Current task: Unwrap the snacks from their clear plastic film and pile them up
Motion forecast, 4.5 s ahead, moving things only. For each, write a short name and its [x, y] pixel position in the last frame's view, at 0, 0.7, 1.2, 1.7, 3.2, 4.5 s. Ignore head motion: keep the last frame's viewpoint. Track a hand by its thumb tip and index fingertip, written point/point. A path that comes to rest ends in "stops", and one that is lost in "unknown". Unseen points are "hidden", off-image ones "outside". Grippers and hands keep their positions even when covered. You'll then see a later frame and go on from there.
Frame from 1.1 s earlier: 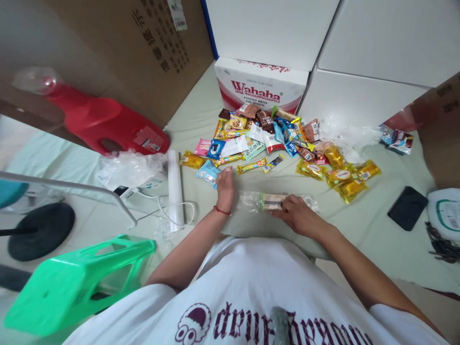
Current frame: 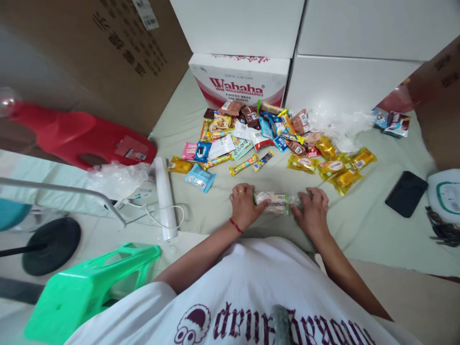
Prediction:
green-edged biscuit pack in clear film: [275, 202] [274, 200] [428, 147] [395, 128] [391, 137] [391, 137]
left hand: [268, 200]/[256, 190] [279, 217]/[283, 205] [223, 206]/[224, 200] [222, 214]/[223, 212] [244, 182]/[239, 186] [234, 181]/[232, 187]
right hand: [294, 203]/[297, 195] [278, 200]/[271, 194] [413, 152]/[418, 146] [399, 125]/[402, 128] [293, 181]/[293, 178] [301, 192]/[302, 192]

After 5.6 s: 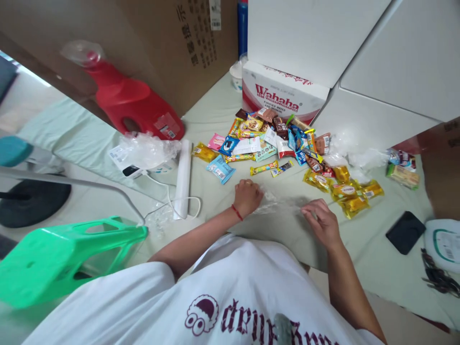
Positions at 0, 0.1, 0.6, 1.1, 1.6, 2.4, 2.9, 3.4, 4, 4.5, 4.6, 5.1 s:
clear plastic film sheet: [282, 204] [283, 204] [290, 220] [277, 217] [279, 211] [288, 205] [288, 207] [293, 209] [279, 207] stops
yellow snack bars: [269, 168] [269, 168] [269, 168] [269, 168] [269, 168] [269, 168] [269, 168] [269, 168] [267, 167] [258, 168] [261, 169] [309, 155]
left hand: [265, 191]/[258, 193] [261, 187]/[256, 193] [270, 200]/[278, 201] [259, 194]/[257, 187] [252, 189]/[250, 180] [252, 217]/[267, 189] [247, 221]/[255, 194] [277, 194]/[281, 188] [271, 204]/[267, 181] stops
right hand: [304, 211]/[301, 212] [312, 222]/[307, 223] [304, 207]/[294, 196] [284, 186]/[281, 189] [289, 183]/[290, 184] [306, 175]/[306, 176] [254, 208]/[256, 192] [248, 224]/[243, 212] [283, 169]/[278, 167] [264, 167]/[262, 167] [268, 170]/[267, 169] [309, 156]/[314, 148]

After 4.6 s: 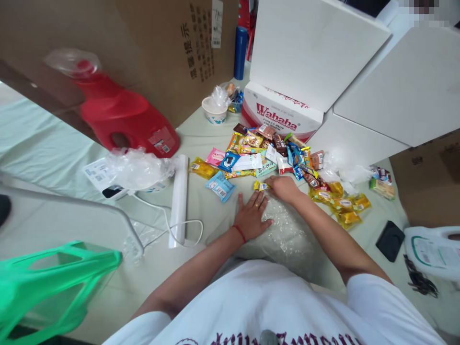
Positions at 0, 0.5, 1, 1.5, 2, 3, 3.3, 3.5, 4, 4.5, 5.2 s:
clear plastic film sheet: [282, 230] [282, 230] [282, 230] [282, 230] [282, 230] [282, 230] [282, 230] [289, 221] [288, 223] [283, 211] [282, 214]
yellow snack bars: [263, 186] [306, 172] [313, 182] [302, 183] [287, 211] [279, 219] [287, 221] [287, 221] [287, 221] [287, 221] [283, 215]
left hand: [274, 221]/[269, 199] [273, 221]/[269, 199] [273, 218]/[269, 198] [273, 219]/[269, 198] [270, 213]/[268, 197] [265, 210]/[267, 197] [255, 213]/[258, 201] [249, 241]/[264, 233] [254, 220]/[255, 220] [252, 202]/[249, 209] [257, 200]/[253, 195]
right hand: [271, 188]/[268, 186] [306, 173]/[310, 166] [318, 181]/[325, 179] [296, 179]/[307, 178] [293, 218]/[289, 211] [277, 226]/[276, 210] [303, 269]/[292, 247] [303, 273]/[294, 255] [310, 228]/[304, 228] [306, 210]/[311, 217] [284, 199]/[277, 199]

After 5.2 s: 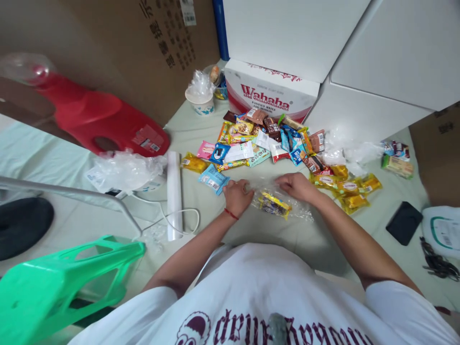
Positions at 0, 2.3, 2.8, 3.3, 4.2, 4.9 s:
clear plastic film sheet: [277, 202] hidden hidden [398, 158] stops
yellow snack bars: [274, 204] hidden hidden [398, 158] stops
clear plastic film sheet: hidden hidden hidden [357, 159] [275, 206] [269, 205]
left hand: [252, 189]/[249, 184] [256, 210]/[257, 204] [236, 215]/[238, 213] [237, 218]/[240, 218] [271, 202]/[266, 205] [256, 200]/[250, 205]

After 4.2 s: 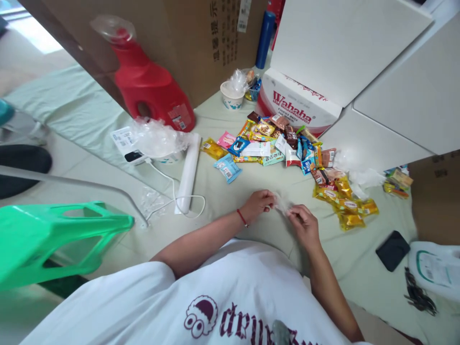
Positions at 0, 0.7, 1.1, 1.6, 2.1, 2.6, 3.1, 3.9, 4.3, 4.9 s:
clear plastic film sheet: [282, 204] [277, 202] [278, 205] [285, 211] [290, 209] [285, 207] [289, 205] [288, 201] [279, 206] [274, 212]
left hand: [280, 199]/[273, 202] [267, 194]/[259, 198] [258, 184]/[252, 190] [277, 200]/[272, 202] [271, 189]/[269, 193] [266, 186]/[260, 191] [272, 183]/[264, 187] [251, 207]/[249, 207] [275, 206]/[267, 209] [270, 199]/[262, 199]
right hand: [288, 214]/[287, 215] [283, 210]/[289, 195] [292, 195]/[293, 203] [297, 202]/[297, 208] unknown

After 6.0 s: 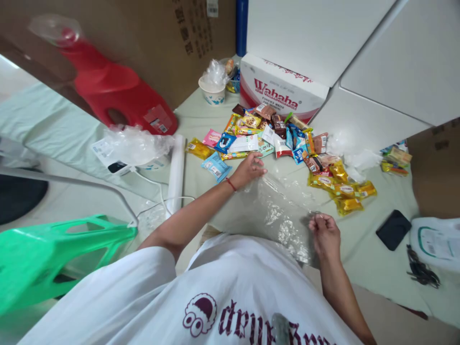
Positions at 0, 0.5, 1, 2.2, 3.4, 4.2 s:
clear plastic film sheet: [282, 213] [288, 205] [289, 206] [270, 192] [270, 192] [281, 202]
white snack packet: [244, 144] [244, 144] [244, 144] [244, 144] [294, 225] [307, 214]
left hand: [266, 172]/[261, 158] [269, 198]/[270, 185] [263, 206]/[258, 206] [256, 194]/[257, 179] [237, 198]/[237, 185] [263, 203]/[269, 180]
right hand: [315, 214]/[317, 217] [311, 227]/[310, 230] unknown

